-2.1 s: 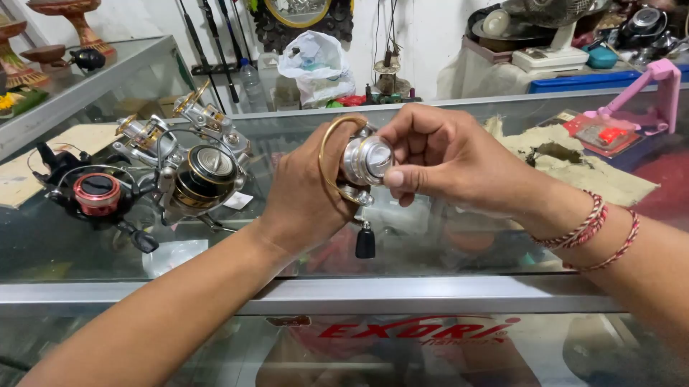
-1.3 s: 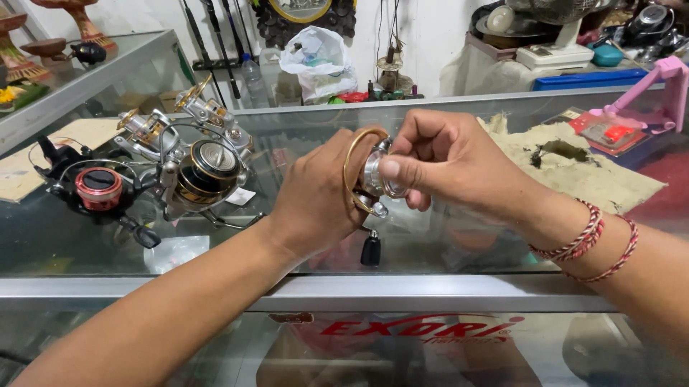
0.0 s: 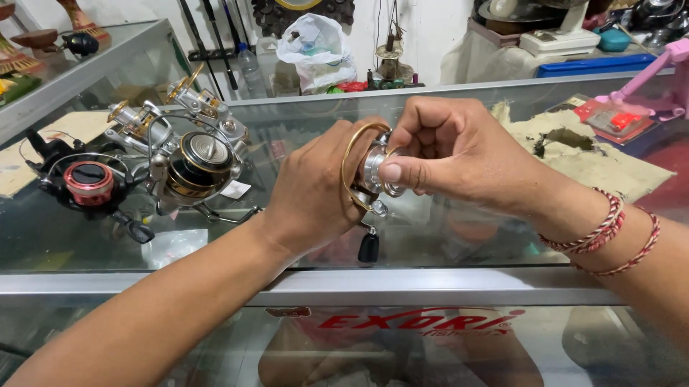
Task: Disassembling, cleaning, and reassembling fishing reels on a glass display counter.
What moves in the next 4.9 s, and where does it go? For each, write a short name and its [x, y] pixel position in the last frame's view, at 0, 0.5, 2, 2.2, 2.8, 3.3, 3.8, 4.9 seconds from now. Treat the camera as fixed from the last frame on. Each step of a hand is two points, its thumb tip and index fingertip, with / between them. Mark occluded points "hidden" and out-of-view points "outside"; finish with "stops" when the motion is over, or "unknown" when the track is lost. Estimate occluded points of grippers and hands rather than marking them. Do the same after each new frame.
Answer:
silver spinning reel body with gold bail: [360, 177] [358, 176] [348, 165] [347, 163] [356, 163] [358, 163] [348, 160] [353, 157]
silver and gold reel spool: [380, 169] [384, 167] [367, 151] [371, 148] [395, 149] [392, 155] [380, 151] [386, 148]
left hand: [376, 169]/[384, 136] [380, 177]/[383, 133] [369, 163]/[372, 127] [360, 162]/[368, 122] [368, 162]/[375, 128] [364, 165]/[374, 131] [365, 160]/[365, 135] [355, 157]/[364, 117]
right hand: [380, 174]/[400, 162] [378, 153]/[403, 159] [387, 166]/[403, 149] [408, 149]/[392, 137] [412, 156]/[406, 155] [418, 157]/[409, 153] [411, 152]/[398, 158] [410, 150]/[405, 148]

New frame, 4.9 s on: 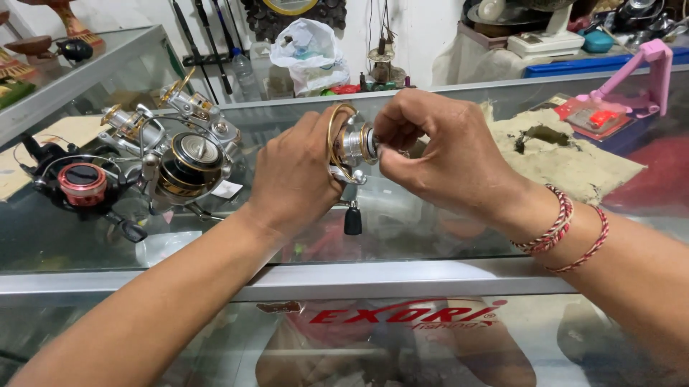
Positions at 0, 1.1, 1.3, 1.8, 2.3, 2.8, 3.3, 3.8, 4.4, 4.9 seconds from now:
silver spinning reel body with gold bail: [338, 156] [327, 159] [329, 161] [291, 112] [311, 121] [314, 126] [329, 146] [345, 148] [346, 154] [347, 148]
silver and gold reel spool: [358, 143] [343, 149] [340, 156] [398, 118] [359, 162] [364, 174] stops
small silver drag knob: [374, 143] [386, 203] stops
tattered beige cleaning cloth: [560, 153] [560, 153] [560, 153] [560, 153] [560, 153] [530, 147] [328, 109] [342, 96] [347, 104] [349, 100]
left hand: [340, 156]/[347, 117] [339, 170]/[357, 110] [343, 163]/[362, 119] [326, 107]/[294, 71] [348, 129]/[323, 82] [339, 129]/[317, 83] [337, 139]/[336, 105] [351, 149]/[350, 108] [338, 158]/[351, 110] [345, 152]/[350, 108]
right hand: [390, 147]/[384, 145] [367, 183]/[341, 135] [371, 170]/[344, 138] [401, 135]/[402, 96] [356, 177]/[359, 141] [429, 140]/[446, 149] [367, 147]/[349, 144] [379, 145]/[385, 158] [381, 147]/[379, 158] [377, 150]/[375, 157]

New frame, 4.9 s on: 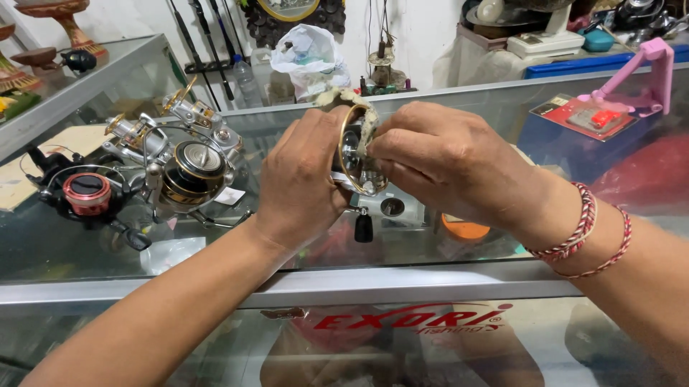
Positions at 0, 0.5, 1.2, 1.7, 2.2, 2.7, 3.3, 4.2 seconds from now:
silver spinning reel body with gold bail: [351, 153] [342, 146] [354, 166] [294, 113] [285, 109] [308, 130] [336, 150] [348, 154]
silver and gold reel spool: [372, 178] [372, 178] [372, 178] [372, 178] [368, 178] [410, 112] [391, 121] [379, 130]
tattered beige cleaning cloth: [355, 108] [365, 111] [353, 108] [480, 109] [549, 141] stops
left hand: [349, 157]/[353, 113] [337, 153]/[346, 105] [371, 163]/[359, 143] [335, 111]/[303, 76] [320, 113]/[295, 81] [329, 144]/[318, 111] [355, 169]/[337, 130] [392, 169]/[368, 101]
right hand: [382, 154]/[380, 161] [399, 140]/[388, 142] [386, 124]/[379, 127] [424, 148]/[439, 163] [360, 202]/[350, 151] [416, 134]/[395, 97] [412, 136]/[380, 101] [380, 140]/[373, 103]

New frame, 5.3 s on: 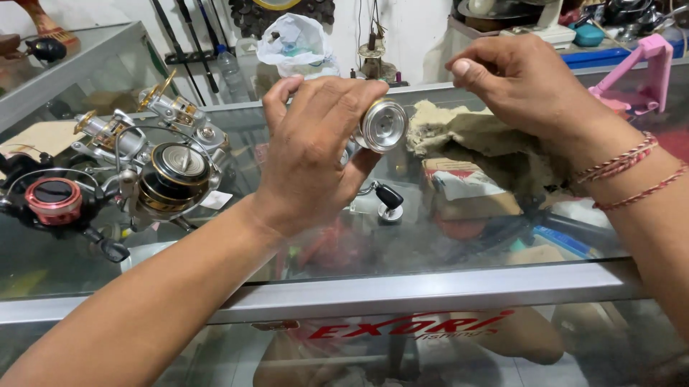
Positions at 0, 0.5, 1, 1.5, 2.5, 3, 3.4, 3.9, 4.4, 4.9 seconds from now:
silver and gold reel spool: [381, 125] [378, 117] [376, 112] [394, 108] [361, 97] [366, 107] [371, 124] [371, 121] [371, 126] [371, 118]
tattered beige cleaning cloth: [490, 140] [497, 146] [486, 150] [501, 211] [480, 214] [487, 208] [477, 216] [481, 228] [483, 219] [483, 208]
left hand: [383, 138]/[383, 90] [380, 132]/[381, 83] [384, 131]/[376, 84] [400, 126]/[400, 77] [389, 117]/[378, 66] [394, 127]/[385, 90] [382, 119]/[387, 103] [389, 132]/[385, 92] [393, 143]/[394, 104] [388, 135]/[388, 99]
right hand: [454, 65]/[453, 81] [424, 142]/[413, 112] [431, 116]/[442, 110] [431, 81]/[425, 89] [415, 118]/[376, 97] [433, 95]/[380, 118] [414, 129]/[375, 142] [412, 113]/[384, 109] [430, 97]/[391, 122] [443, 74]/[412, 83]

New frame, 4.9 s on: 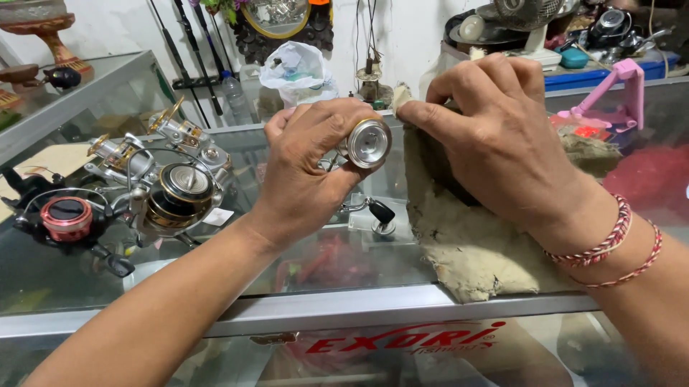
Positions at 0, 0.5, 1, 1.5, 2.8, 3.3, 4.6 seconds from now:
silver and gold reel spool: [367, 142] [364, 142] [360, 131] [349, 120] [352, 155] [353, 180] [423, 119]
tattered beige cleaning cloth: [474, 226] [485, 208] [478, 211] [453, 214] [448, 237] [479, 166] [542, 141]
left hand: [383, 158]/[382, 125] [382, 165]/[377, 117] [384, 150]/[365, 112] [343, 119]/[350, 92] [336, 112]/[369, 133] [351, 126]/[382, 177] [359, 125]/[330, 82]
right hand: [431, 103]/[404, 111] [450, 105]/[422, 103] [455, 82]/[420, 87] [440, 113]/[421, 118] [398, 161]/[367, 146] [477, 76]/[437, 68] [403, 134]/[400, 104]

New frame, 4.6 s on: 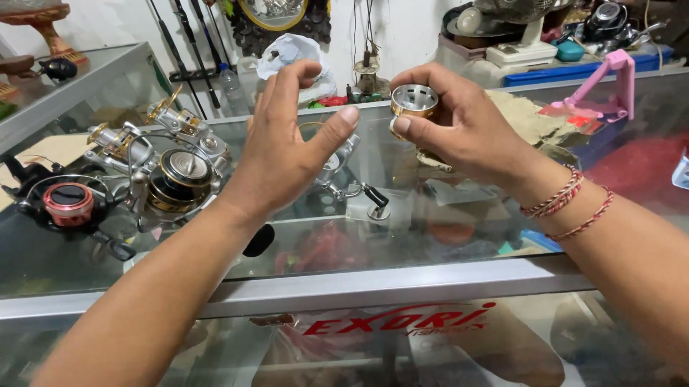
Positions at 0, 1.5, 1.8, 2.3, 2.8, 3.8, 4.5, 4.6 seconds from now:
silver spinning reel body with gold bail: [333, 159] [341, 149] [351, 150] [353, 154] [355, 157] [351, 147] [344, 140] [343, 140]
silver and gold reel spool: [413, 108] [399, 103] [407, 96] [389, 118] [387, 134] [379, 117] [378, 125] [377, 124]
left hand: [350, 112]/[323, 71] [368, 154]/[358, 148] [375, 165]/[368, 142] [380, 169]/[356, 173] [380, 171]/[352, 176] [378, 158]/[374, 135] [374, 165]/[368, 119] [370, 166]/[363, 119]
right hand: [394, 122]/[391, 93] [389, 136]/[380, 74] [400, 118]/[388, 65] [401, 135]/[364, 89] [412, 146]/[359, 101] [417, 130]/[402, 39] [394, 152]/[371, 97] [390, 151]/[372, 94]

